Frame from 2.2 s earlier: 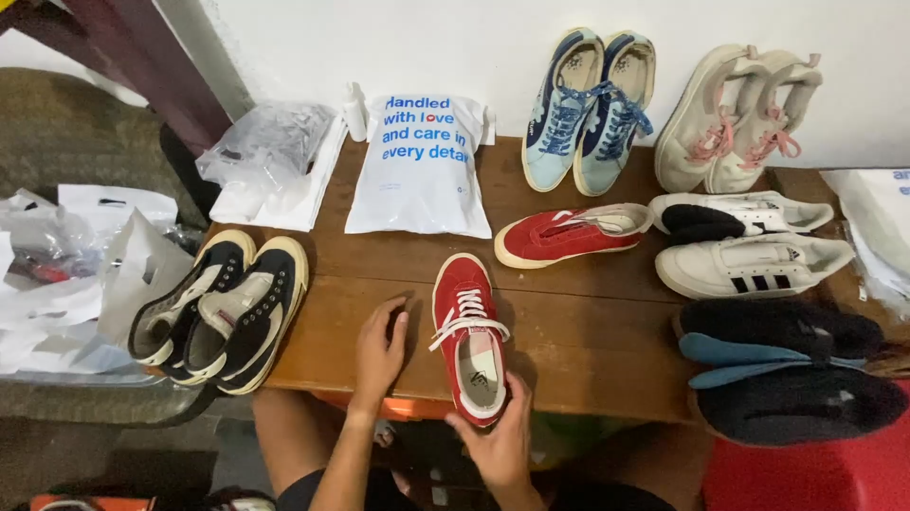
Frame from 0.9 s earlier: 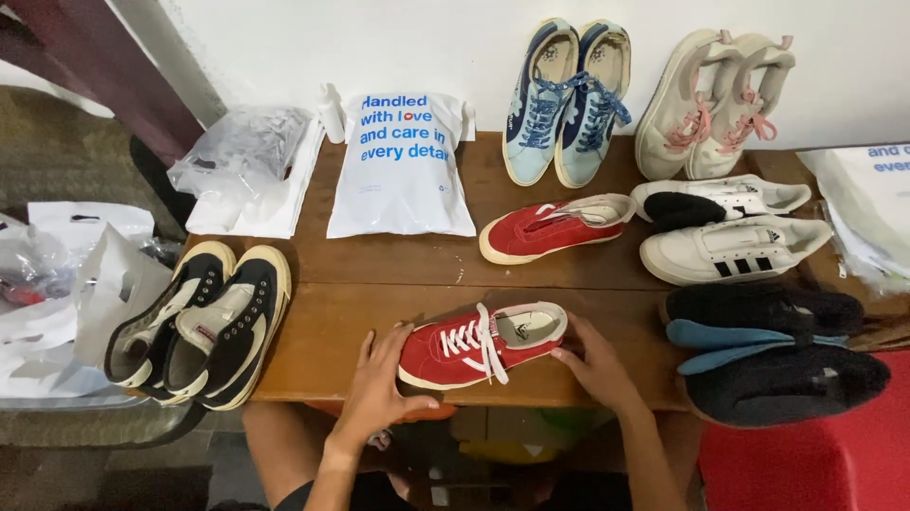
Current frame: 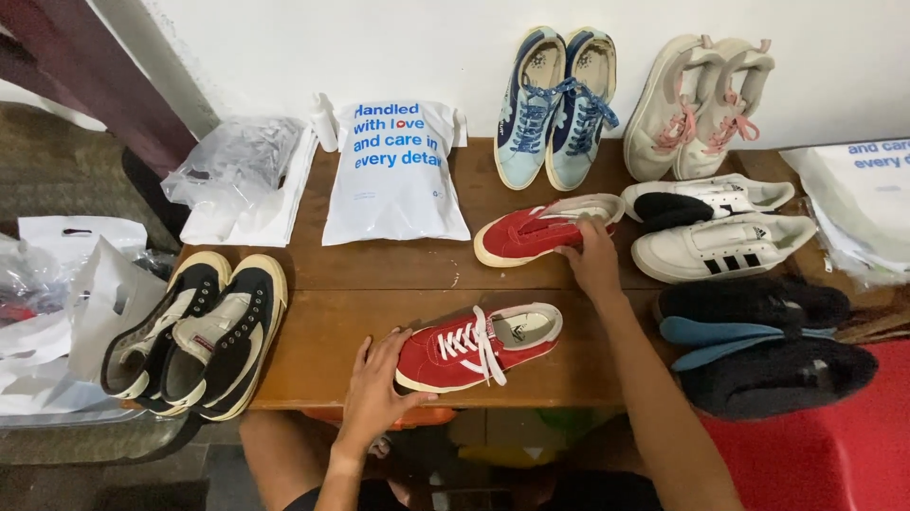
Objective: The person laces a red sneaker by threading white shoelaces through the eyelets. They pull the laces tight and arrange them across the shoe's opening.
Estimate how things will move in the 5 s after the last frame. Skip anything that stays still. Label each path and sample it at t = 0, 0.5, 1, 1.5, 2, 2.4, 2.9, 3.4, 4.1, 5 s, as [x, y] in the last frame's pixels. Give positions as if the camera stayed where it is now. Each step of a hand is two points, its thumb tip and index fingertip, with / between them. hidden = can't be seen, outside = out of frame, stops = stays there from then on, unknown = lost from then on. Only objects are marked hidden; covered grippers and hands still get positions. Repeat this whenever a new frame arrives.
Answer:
red sneaker with tied white laces: [478, 348] [482, 335] [526, 267] [546, 233] stops
unlaced red sneaker: [547, 230] [615, 224] [687, 306] [582, 353] [527, 349] [483, 341] [477, 340] [471, 342] [468, 339] [462, 343]
left hand: [441, 395]/[410, 331] [456, 387]/[415, 332] [499, 312]/[465, 263] [510, 274]/[485, 225] [489, 275]/[478, 242] [425, 341]/[425, 316] [448, 388]/[424, 329] stops
right hand: [556, 247]/[569, 235] [622, 250]/[650, 233] [699, 341]/[728, 332] [609, 381]/[617, 359] [551, 370]/[559, 353] [502, 356]/[517, 354] [496, 360]/[501, 338] [515, 324]/[508, 323] [520, 330]/[505, 322] [514, 323]/[501, 326]

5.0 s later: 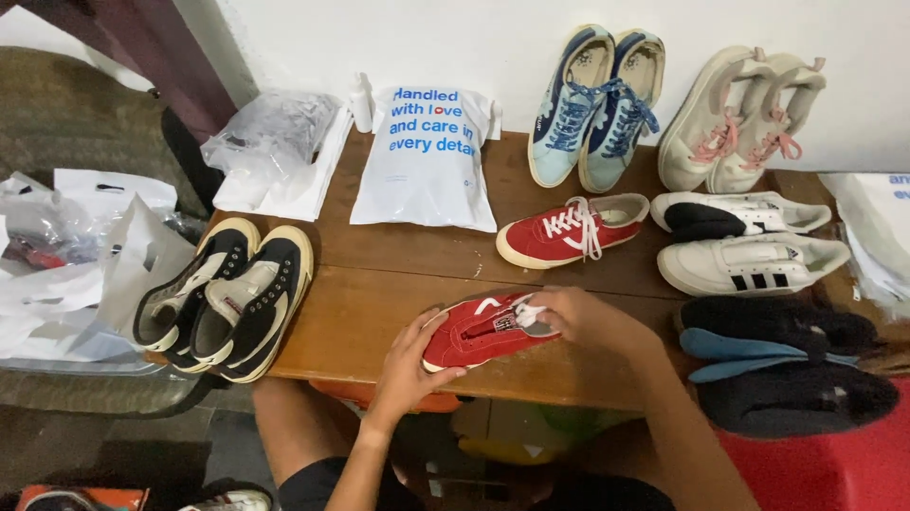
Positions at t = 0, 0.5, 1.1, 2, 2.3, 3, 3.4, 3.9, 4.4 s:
unlaced red sneaker: [489, 329] [501, 328] [501, 331] [468, 347] stops
loose white shoelace: [529, 312] [624, 279] [632, 327] stops
left hand: [467, 374]/[449, 313] [466, 370]/[449, 314] [475, 383]/[443, 330] [474, 416]/[430, 363] stops
right hand: [542, 316]/[528, 318] [656, 300]/[646, 291] [565, 324]/[567, 299] [526, 268]/[514, 219] [490, 198]/[505, 164] [445, 202]/[465, 160] [488, 218]/[495, 174] [524, 258]/[532, 213] [515, 245]/[530, 202]

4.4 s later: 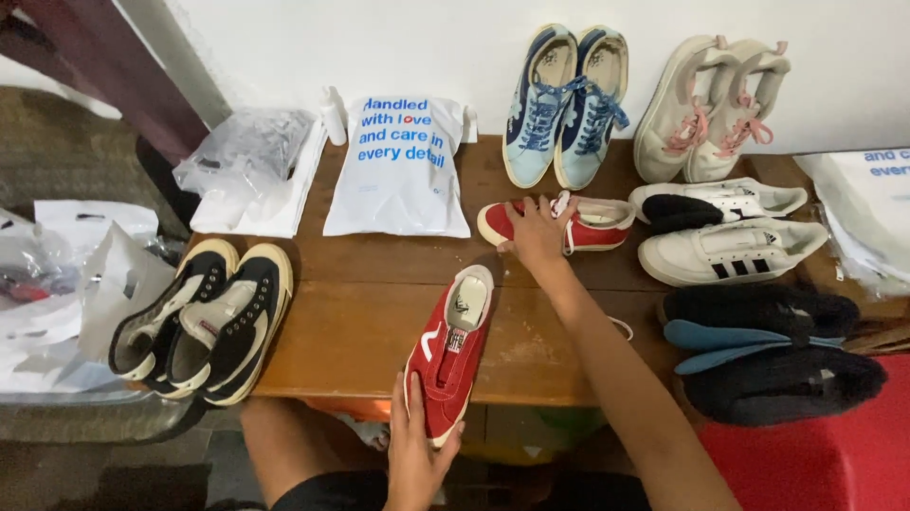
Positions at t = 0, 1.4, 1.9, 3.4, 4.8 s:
unlaced red sneaker: [448, 352] [464, 318] stops
loose white shoelace: [621, 328] [621, 328] [594, 329] [626, 334] [592, 269]
left hand: [460, 422]/[414, 374] [489, 389]/[438, 345] [483, 393]/[438, 346] [473, 389]/[433, 340] [327, 348]/[345, 347]
right hand: [496, 249]/[508, 205] [652, 345]/[644, 328] [615, 352]/[626, 344] [660, 256]/[653, 266] outside/[892, 163]

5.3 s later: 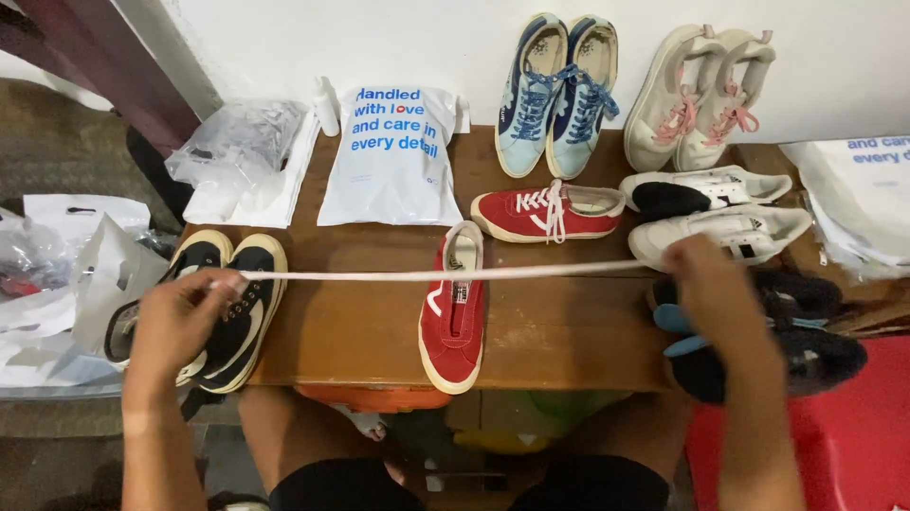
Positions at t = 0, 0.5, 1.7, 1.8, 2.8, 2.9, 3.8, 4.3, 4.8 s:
loose white shoelace: [448, 274] [265, 292] [361, 316] stops
left hand: [238, 283]/[245, 281] [76, 213]/[97, 226] [477, 346]/[478, 360] [473, 344]/[477, 357] [452, 332]/[463, 324] [454, 332]/[465, 324] [461, 335]/[468, 327] [462, 336]/[469, 324] [468, 339]/[469, 323]
right hand: [681, 270]/[673, 264] [453, 295]/[450, 294] [489, 349]/[480, 345] [488, 348]/[481, 344] [490, 353]/[481, 350] [492, 352]/[486, 346] [476, 340]/[466, 333] stops

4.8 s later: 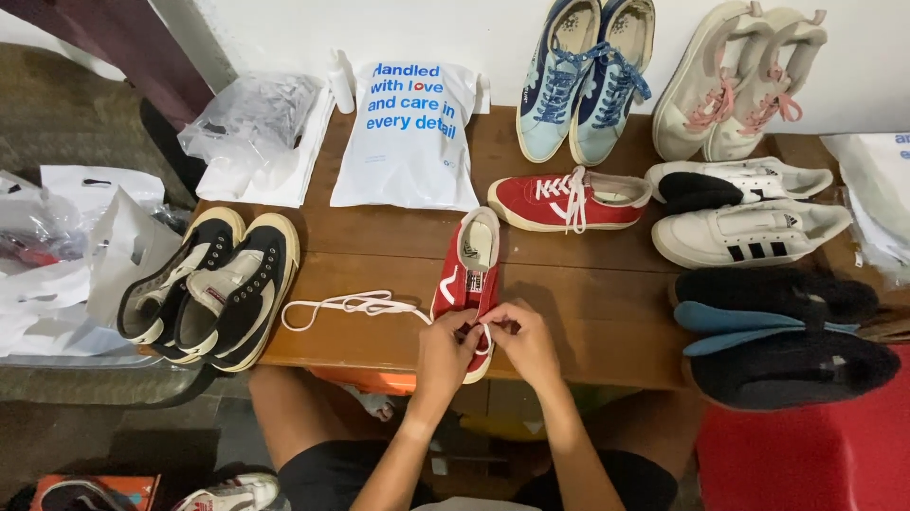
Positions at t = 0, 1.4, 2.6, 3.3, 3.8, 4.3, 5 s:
unlaced red sneaker: [466, 291] [469, 294] [479, 290] stops
loose white shoelace: [368, 305] [365, 304] [381, 309] [377, 308] [424, 319] [468, 312] [481, 310]
left hand: [481, 330]/[483, 314] [477, 325]/[471, 309] [487, 336]/[485, 320] [472, 336]/[476, 320] [449, 322]/[449, 318] [469, 319]/[467, 320] [462, 311]/[465, 317]
right hand: [488, 331]/[483, 322] [483, 269]/[482, 272] [526, 190]/[523, 197] [525, 246]/[520, 237] [461, 328]/[449, 309] [473, 324]/[473, 325] [508, 323]/[506, 330]

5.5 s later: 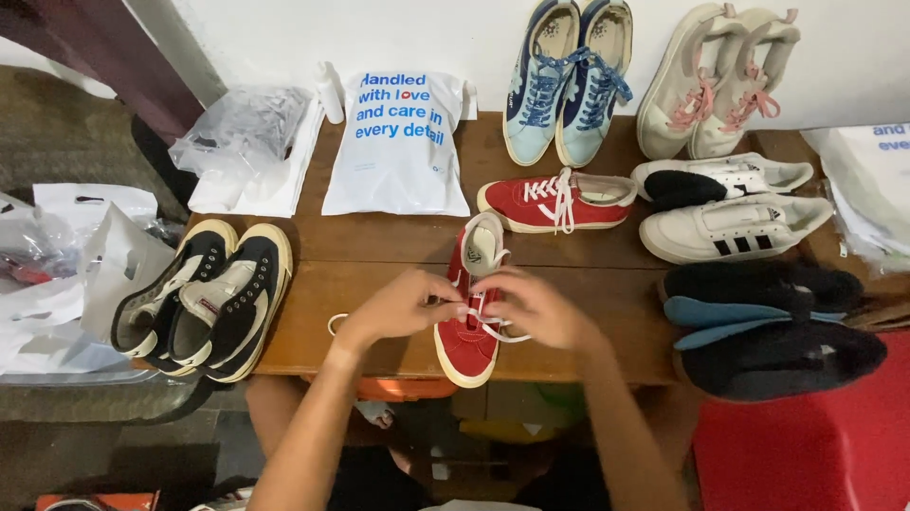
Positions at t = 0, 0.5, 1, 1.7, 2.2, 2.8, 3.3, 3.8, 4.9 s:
loose white shoelace: [486, 319] [512, 310] [489, 317] [508, 314] [510, 324] [546, 336] [545, 336] [546, 336] [489, 338]
left hand: [468, 314]/[471, 320] [423, 312]/[426, 318] [454, 313]/[456, 320] [401, 303]/[415, 290] [390, 306]/[397, 300] [444, 329]/[445, 327] [453, 330]/[450, 327] [462, 329]/[457, 332] [459, 336]/[454, 328]
right hand: [486, 313]/[472, 293] [592, 310]/[588, 311] [489, 315]/[488, 324] [556, 315]/[559, 334] [578, 327]/[567, 337] [476, 319]/[471, 315] [470, 327]/[467, 314] [468, 323]/[465, 316] [470, 295]/[472, 290]

